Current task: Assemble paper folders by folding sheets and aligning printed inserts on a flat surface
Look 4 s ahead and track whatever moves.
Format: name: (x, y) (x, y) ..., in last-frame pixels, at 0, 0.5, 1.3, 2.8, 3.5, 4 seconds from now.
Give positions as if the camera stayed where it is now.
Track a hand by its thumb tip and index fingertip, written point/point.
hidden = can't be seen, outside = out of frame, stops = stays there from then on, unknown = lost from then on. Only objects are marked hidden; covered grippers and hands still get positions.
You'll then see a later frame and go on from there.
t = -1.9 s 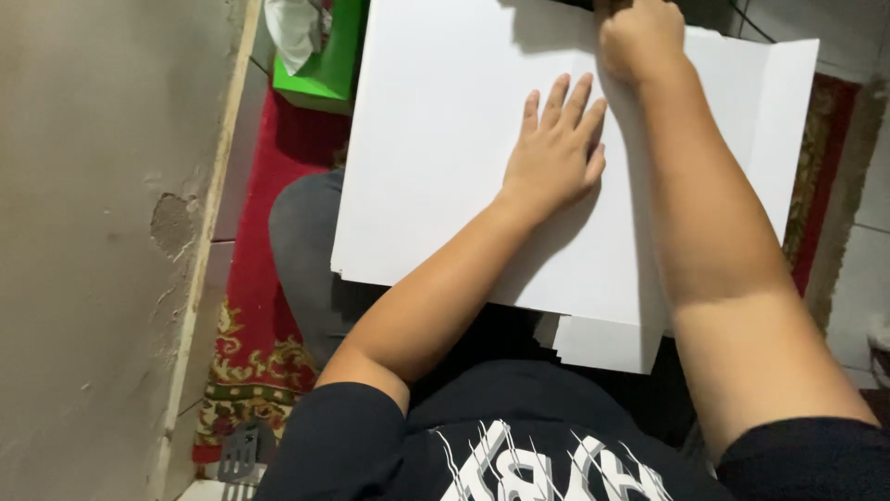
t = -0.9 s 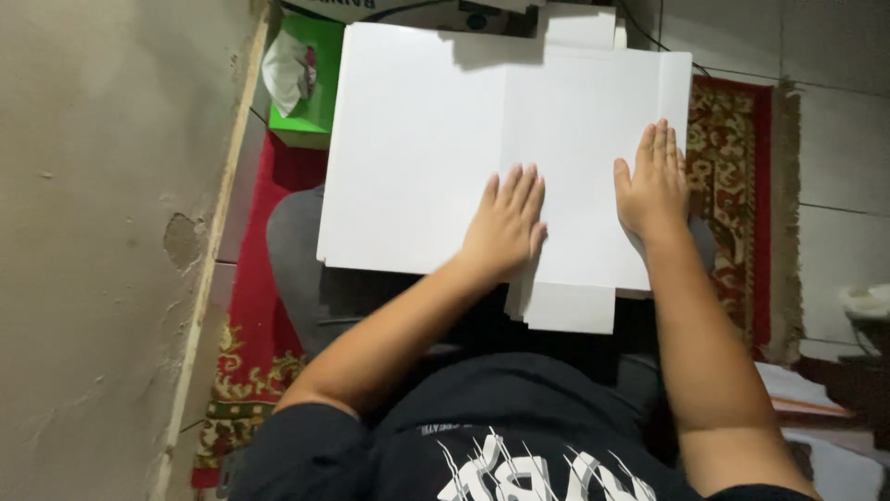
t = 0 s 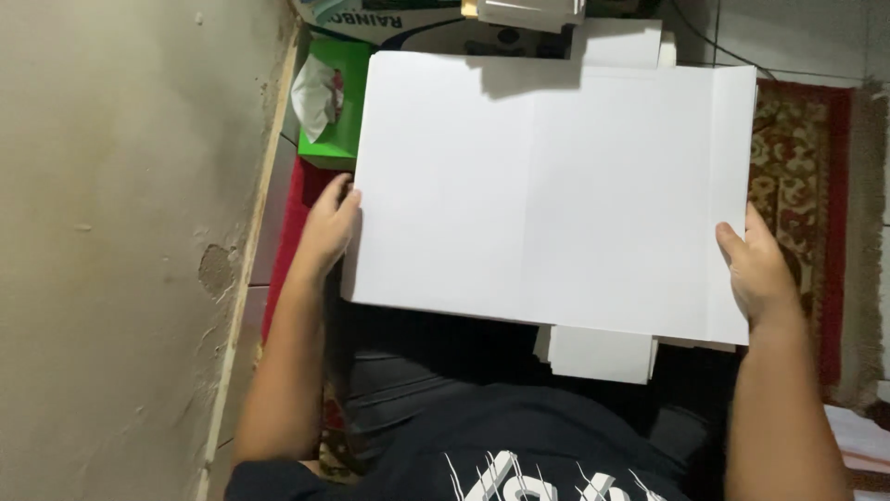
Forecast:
stack of large white folder sheets: (548, 192) (545, 192) (547, 199) (538, 71) (484, 228) (464, 230)
left hand: (355, 192)/(348, 175) (375, 202)/(366, 199) (380, 208)/(369, 189) (274, 81)/(272, 52) (316, 300)/(305, 282) (304, 285)/(295, 279)
right hand: (722, 224)/(722, 192) (741, 230)/(739, 235) (725, 266)/(735, 238) (790, 123)/(788, 114) (684, 241)/(669, 217) (647, 267)/(650, 224)

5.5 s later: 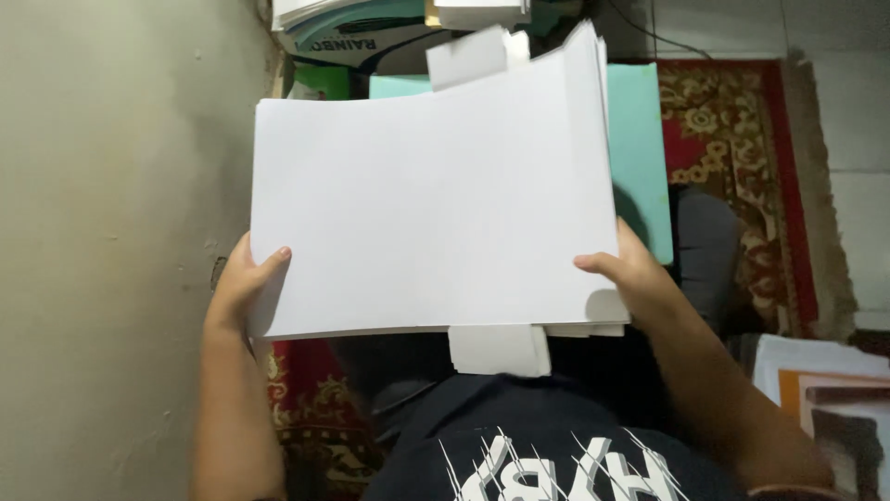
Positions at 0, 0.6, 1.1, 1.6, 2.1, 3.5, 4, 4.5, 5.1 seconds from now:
stack of large white folder sheets: (434, 209) (353, 201) (357, 200) (438, 207) (428, 204) hidden hidden (482, 30) hidden
right hand: (560, 258)/(573, 217) (384, 316)/(441, 189) (387, 313)/(445, 184) (617, 205)/(598, 188) (594, 235)/(601, 212) unknown

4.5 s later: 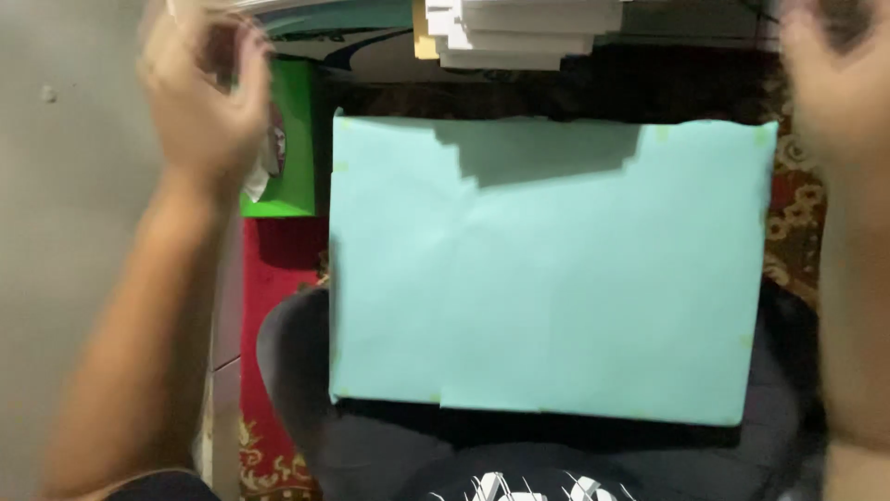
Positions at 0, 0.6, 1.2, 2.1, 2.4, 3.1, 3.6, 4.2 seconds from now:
right hand: (811, 20)/(803, 41) (720, 446)/(771, 415) outside outside outside outside outside outside

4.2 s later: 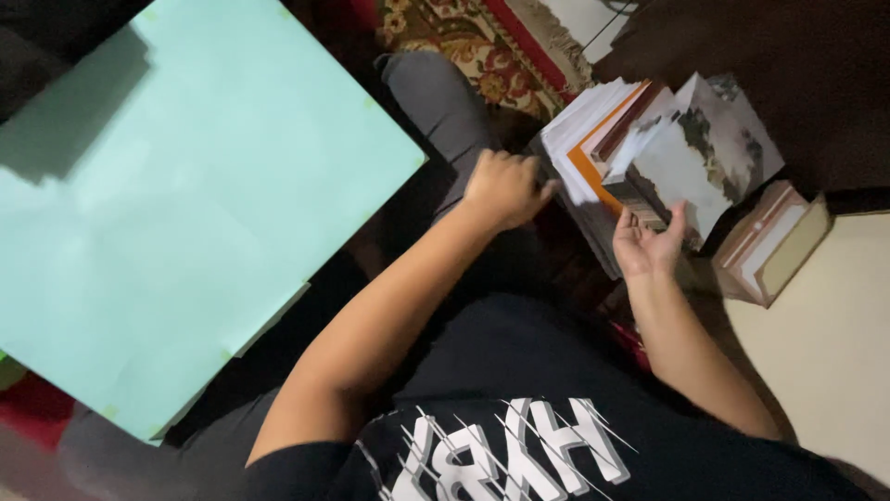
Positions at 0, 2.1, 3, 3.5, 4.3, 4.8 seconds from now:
stack of dark-bordered floral cards: (674, 178) (474, 216) (494, 223) (493, 228) (497, 215) (410, 245)
pale card with dark foliage print: (745, 128) hidden (737, 124) (731, 144) (731, 144) hidden
left hand: (551, 186)/(531, 174) (403, 244)/(386, 234) (419, 246)/(397, 233) (419, 251)/(398, 233) (458, 271)/(455, 258) (401, 310)/(398, 303)

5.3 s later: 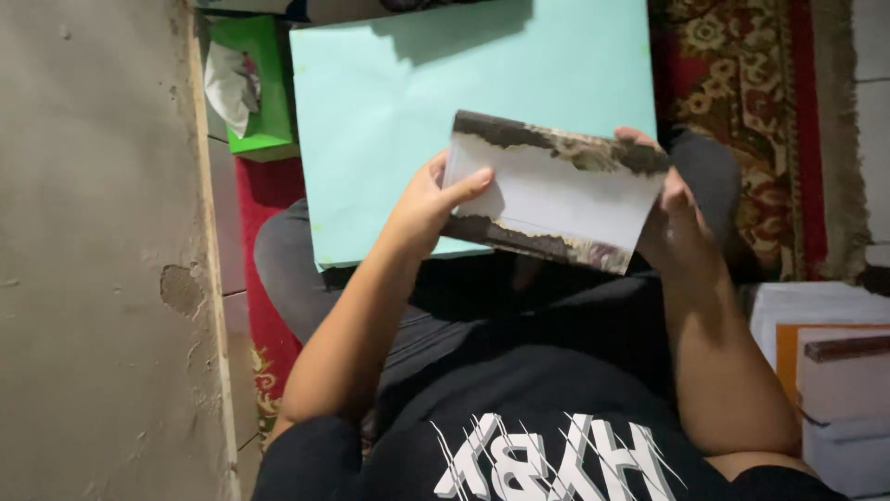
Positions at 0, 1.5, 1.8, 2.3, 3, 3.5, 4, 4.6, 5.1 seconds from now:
stack of dark-bordered floral cards: (553, 192) (579, 116) (584, 115) (579, 114) (585, 121) stops
folded dark-bordered floral card: hidden hidden hidden (568, 112) (498, 133) (411, 171) (396, 169) (417, 167) (418, 168)
left hand: (502, 173)/(492, 154) (547, 135)/(509, 95) (552, 135)/(518, 93) (528, 139)/(519, 130) (443, 157)/(441, 157) (390, 192)/(363, 171) (371, 189)/(358, 174) (365, 198)/(348, 182) (430, 201)/(419, 158)
right hand: (674, 183)/(605, 138) (612, 171)/(647, 124) (604, 169)/(649, 114) (578, 185)/(612, 141) (575, 211)/(610, 156) (413, 250)/(419, 181) (411, 232)/(398, 223) (444, 213)/(442, 194) (439, 206)/(430, 166)

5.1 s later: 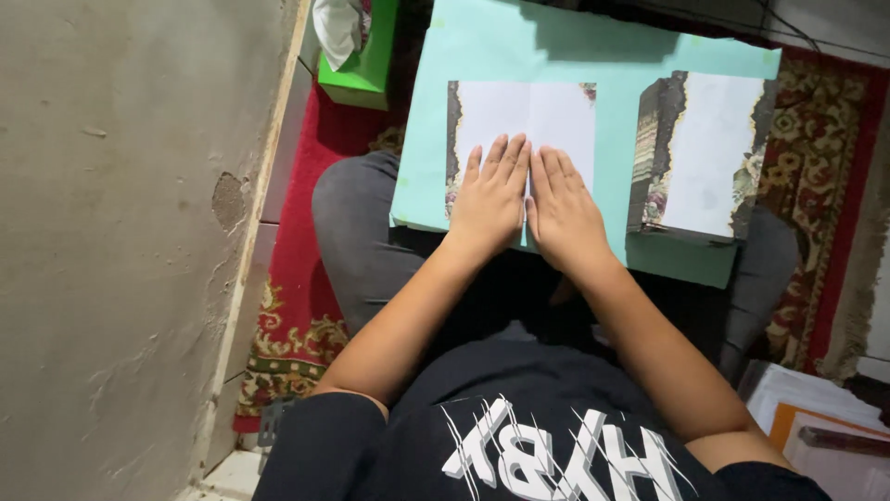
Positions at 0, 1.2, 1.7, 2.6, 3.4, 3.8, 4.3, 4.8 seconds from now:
left hand: (521, 188)/(528, 144) (517, 180)/(511, 134) (550, 109)/(538, 61) (537, 105)/(526, 52) (531, 189)/(539, 142) stops
right hand: (529, 196)/(535, 155) (535, 136)/(532, 88) (548, 171)/(565, 127) (550, 172)/(569, 124) (677, 216)/(744, 184) (658, 213)/(739, 185) (659, 215)/(745, 175) (663, 218)/(757, 171)

